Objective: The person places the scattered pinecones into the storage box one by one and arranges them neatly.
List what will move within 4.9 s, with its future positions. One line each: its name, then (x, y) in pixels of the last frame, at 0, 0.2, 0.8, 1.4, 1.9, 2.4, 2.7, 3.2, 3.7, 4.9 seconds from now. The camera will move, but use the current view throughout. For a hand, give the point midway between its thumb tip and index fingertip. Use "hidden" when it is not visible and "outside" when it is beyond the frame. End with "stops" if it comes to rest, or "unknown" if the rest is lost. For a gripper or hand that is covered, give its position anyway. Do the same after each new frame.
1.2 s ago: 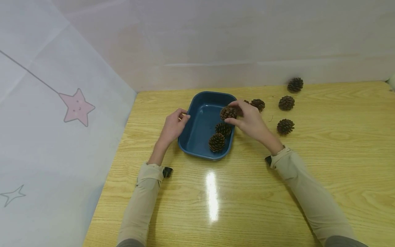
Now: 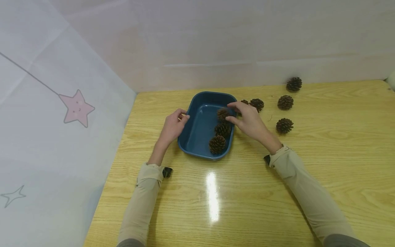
brown pinecone: (257, 105) (257, 105) (257, 105) (257, 105) (258, 105) (261, 108) (260, 110) (261, 109) (261, 112) (262, 102)
right hand: (222, 112) (224, 111) (244, 97) (251, 100) (251, 103) (256, 110) (254, 111) (253, 112) (250, 116) (249, 104)

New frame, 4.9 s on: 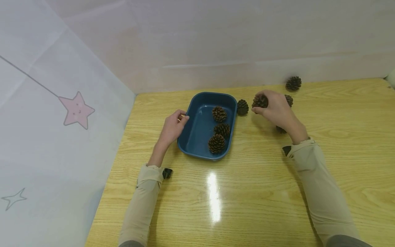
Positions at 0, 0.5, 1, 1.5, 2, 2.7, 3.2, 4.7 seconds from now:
brown pinecone: (260, 102) (262, 100) (261, 100) (257, 99) (257, 97) (255, 95) (251, 95) (247, 97)
right hand: (249, 104) (250, 102) (249, 100) (245, 97) (246, 95) (245, 93) (243, 93) (239, 95)

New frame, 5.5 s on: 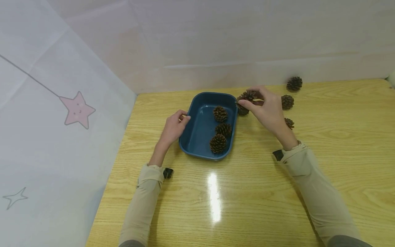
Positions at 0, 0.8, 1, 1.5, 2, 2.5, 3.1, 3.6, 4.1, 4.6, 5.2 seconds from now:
brown pinecone: (247, 99) (244, 101) (242, 102) (240, 105) (239, 106) (239, 107) stops
right hand: (238, 97) (235, 100) (233, 101) (231, 103) (229, 104) (228, 105) (227, 106) stops

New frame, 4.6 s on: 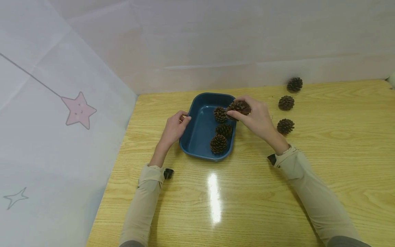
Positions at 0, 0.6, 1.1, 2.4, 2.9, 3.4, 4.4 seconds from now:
brown pinecone: (238, 109) (238, 109) (238, 110) (236, 110) (234, 112) (230, 114) (224, 121)
right hand: (226, 108) (226, 108) (225, 108) (224, 110) (222, 112) (220, 114) (213, 120)

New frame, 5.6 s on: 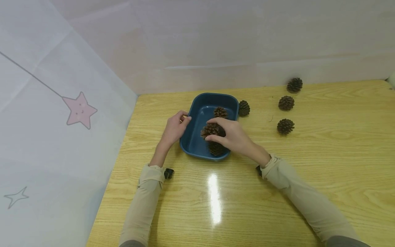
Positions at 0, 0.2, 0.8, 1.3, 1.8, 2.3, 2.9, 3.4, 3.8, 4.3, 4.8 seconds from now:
brown pinecone: (212, 132) (208, 136) (206, 140) (208, 141) (205, 147) stops
dark brown pinecone: (244, 108) (244, 108) (244, 108) (244, 108) (244, 108) (244, 108) (245, 109) (249, 119) stops
right hand: (201, 132) (198, 136) (197, 141) (198, 143) (203, 143) (227, 112) (237, 110) (239, 117) stops

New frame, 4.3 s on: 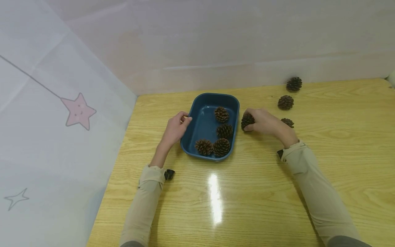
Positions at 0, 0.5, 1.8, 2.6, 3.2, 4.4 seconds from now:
dark brown pinecone: (248, 123) (248, 120) (249, 110) (249, 108) (248, 107) (246, 103)
right hand: (238, 122) (238, 120) (240, 111) (239, 108) (238, 106) (239, 101)

